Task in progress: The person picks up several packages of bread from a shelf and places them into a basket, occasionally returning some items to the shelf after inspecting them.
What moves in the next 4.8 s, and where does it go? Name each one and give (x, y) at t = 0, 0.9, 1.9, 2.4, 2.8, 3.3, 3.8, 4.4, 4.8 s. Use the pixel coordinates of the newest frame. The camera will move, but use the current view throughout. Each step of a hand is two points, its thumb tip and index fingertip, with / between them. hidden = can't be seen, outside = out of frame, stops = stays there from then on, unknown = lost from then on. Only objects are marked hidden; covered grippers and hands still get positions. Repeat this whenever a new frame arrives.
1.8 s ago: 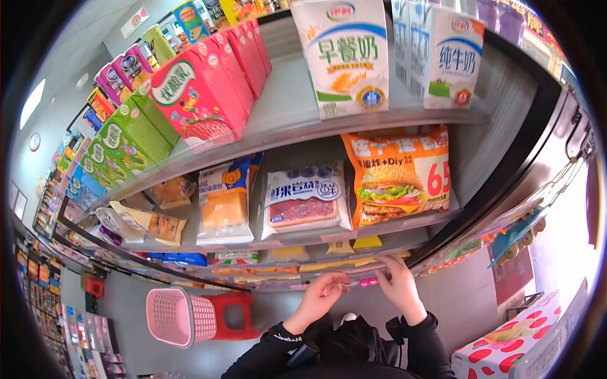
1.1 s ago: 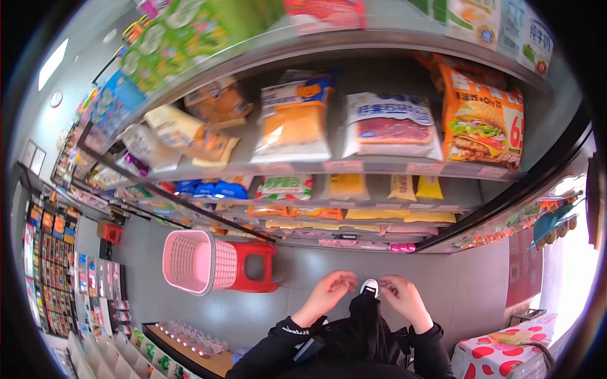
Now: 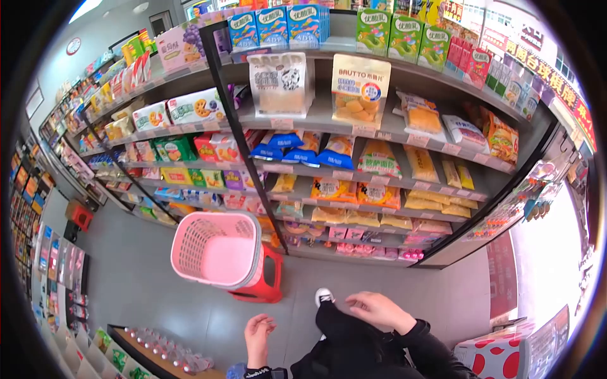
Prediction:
small yellow cake packet: (284, 183) (275, 180) (204, 246) (232, 252) (249, 257) stops
orange bread packet: (334, 190) (334, 190) (334, 190) (334, 190) (334, 190) (330, 197) (295, 217) (221, 255) (229, 265)
left hand: (265, 324)/(265, 316) (240, 260)/(242, 257) (212, 253)/(225, 256) (236, 258)/(238, 258) (249, 265)/(249, 263) (228, 249)/(229, 245) (258, 231)/(270, 234) (206, 257)/(208, 256) (223, 268)/(226, 270)
right hand: (355, 310)/(350, 301) (288, 193)/(293, 188) (221, 266)/(220, 265) (267, 250)/(270, 246) (348, 205)/(358, 200) (353, 198)/(356, 197) (321, 228)/(321, 226) (240, 249)/(243, 247) (315, 203)/(319, 203)

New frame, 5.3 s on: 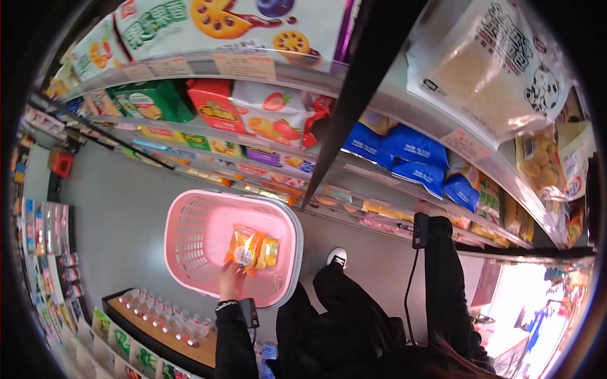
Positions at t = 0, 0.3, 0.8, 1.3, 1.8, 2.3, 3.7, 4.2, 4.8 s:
orange bread packet: hidden hidden (405, 221) (273, 264) (247, 244) (251, 237) (249, 233) stops
orange bread packet: (454, 218) (454, 218) (454, 218) (454, 218) (454, 218) (454, 218) (444, 231) (309, 272) (245, 251)
left hand: (237, 265)/(235, 257) (252, 273)/(252, 265) (325, 259)/(330, 251) (242, 281)/(247, 269) (230, 246)/(235, 245) (234, 252)/(236, 249) (433, 234)/(426, 227) (286, 294)/(280, 286) (221, 254)/(223, 246)
right hand: (435, 186)/(432, 182) (420, 197)/(419, 194) (446, 226)/(441, 217) (302, 257)/(297, 253) (318, 276)/(316, 271) (447, 236)/(451, 230) (463, 243)/(463, 243) (347, 272)/(348, 269) (262, 255)/(263, 249)

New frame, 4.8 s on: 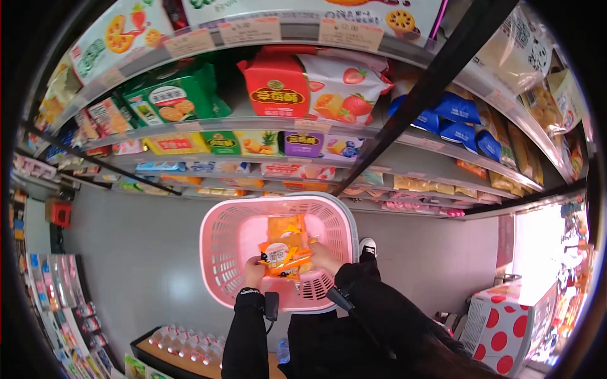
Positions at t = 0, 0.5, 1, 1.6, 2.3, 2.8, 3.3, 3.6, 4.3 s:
orange bread packet: hidden hidden hidden hidden (478, 189) (391, 264) (289, 261) (293, 235) (294, 235)
left hand: (263, 265)/(263, 257) (275, 263)/(270, 251) (393, 238)/(392, 229) (436, 220)/(432, 215) (449, 216)/(448, 214) (364, 283)/(362, 272) (269, 274)/(271, 267) (273, 257)/(266, 246) (352, 274)/(343, 265)
right hand: (308, 256)/(306, 250) (369, 250)/(359, 245) (481, 180)/(482, 172) (476, 174)/(476, 167) (497, 203)/(498, 204) (428, 276)/(426, 268) (314, 261)/(315, 261) (314, 261)/(314, 254) (445, 204)/(433, 198)

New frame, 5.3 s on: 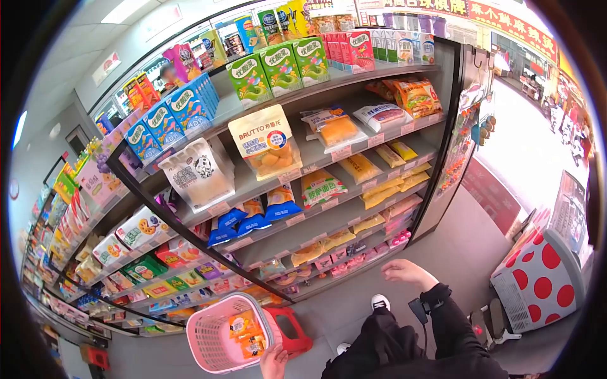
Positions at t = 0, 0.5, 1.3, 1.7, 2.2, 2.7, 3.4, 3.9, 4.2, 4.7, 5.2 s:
yellow Shatchoo bread bag: (382, 188) (382, 188) (388, 195) (389, 210) (353, 254) (271, 309) (228, 334) (226, 333) (228, 337) (222, 338) (222, 338)
left hand: (278, 350)/(277, 343) (295, 308)/(297, 305) (363, 218)/(365, 219) (370, 211)/(374, 212) (339, 260)/(338, 256) (256, 321)/(257, 317) (221, 347)/(227, 342) (227, 345)/(231, 343) (229, 352)/(232, 352) (243, 303)/(247, 301) (305, 264)/(309, 260)
right hand: (388, 274)/(383, 270) (390, 206)/(385, 207) (392, 192)/(387, 192) (406, 209)/(399, 206) (379, 252)/(369, 251) (290, 308)/(282, 304) (221, 331)/(222, 331) (229, 331)/(232, 333) (234, 322)/(236, 323) (288, 268)/(289, 269) (385, 201)/(386, 200)

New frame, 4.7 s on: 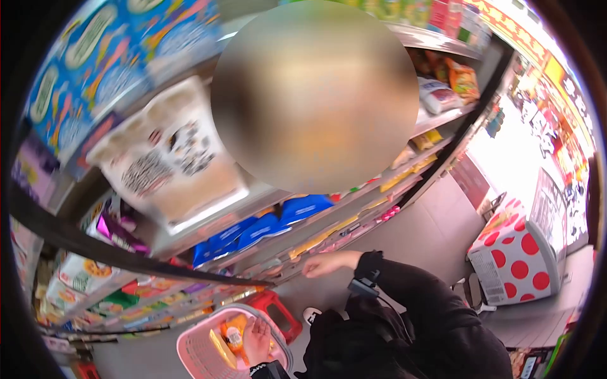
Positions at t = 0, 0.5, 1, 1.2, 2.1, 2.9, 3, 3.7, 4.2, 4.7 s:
yellow Shatchoo bread bag: hidden (397, 181) (392, 181) (401, 177) (384, 234) (224, 356) (217, 357) (223, 349) stops
left hand: (250, 323)/(253, 319) (327, 269)/(329, 262) (370, 234)/(370, 230) (382, 212)/(384, 211) (372, 258)/(372, 247) (225, 378)/(227, 365) outside/(222, 369) (229, 375)/(231, 370) (256, 318)/(257, 314) (333, 265)/(335, 260)
right hand: (307, 277)/(304, 275) (403, 184)/(402, 182) (401, 176)/(401, 177) (413, 170)/(410, 170) (418, 228)/(406, 225) (224, 353)/(221, 351) (213, 358)/(210, 355) (228, 342)/(230, 342) (311, 266)/(308, 265) (428, 165)/(421, 169)

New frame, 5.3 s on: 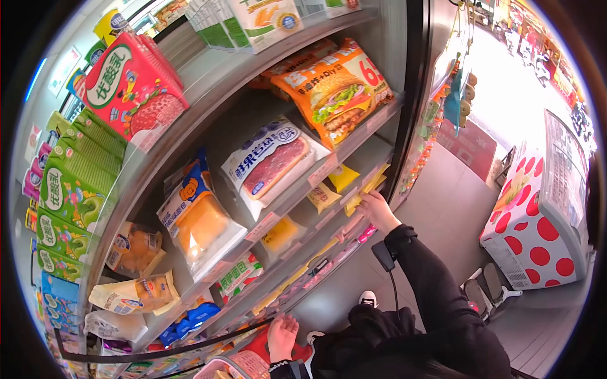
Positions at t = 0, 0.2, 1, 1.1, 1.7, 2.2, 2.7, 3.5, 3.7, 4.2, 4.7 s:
yellow Shatchoo bread bag: (366, 190) (368, 195) (325, 304) (292, 329) outside outside (236, 376) (225, 377) stops
yellow Shatchoo bread bag: hidden hidden (363, 196) (363, 196) (363, 196) (363, 196) (363, 196) (363, 196) (365, 196) (363, 192) (359, 226)
left hand: (279, 320)/(282, 315) (291, 310)/(294, 305) (298, 325)/(308, 317) (276, 347)/(283, 338) outside outside outside (258, 337)/(259, 331) (271, 328)/(273, 322) (293, 300)/(296, 293) (312, 275)/(319, 271)
right hand: (363, 194)/(359, 191) (375, 204)/(369, 198) (355, 299)/(345, 297) (316, 319)/(310, 319) outside (225, 377)/(226, 374) (249, 339)/(251, 335) (355, 210)/(354, 210) (354, 209)/(352, 212) (356, 207)/(351, 203) (389, 243)/(382, 237)

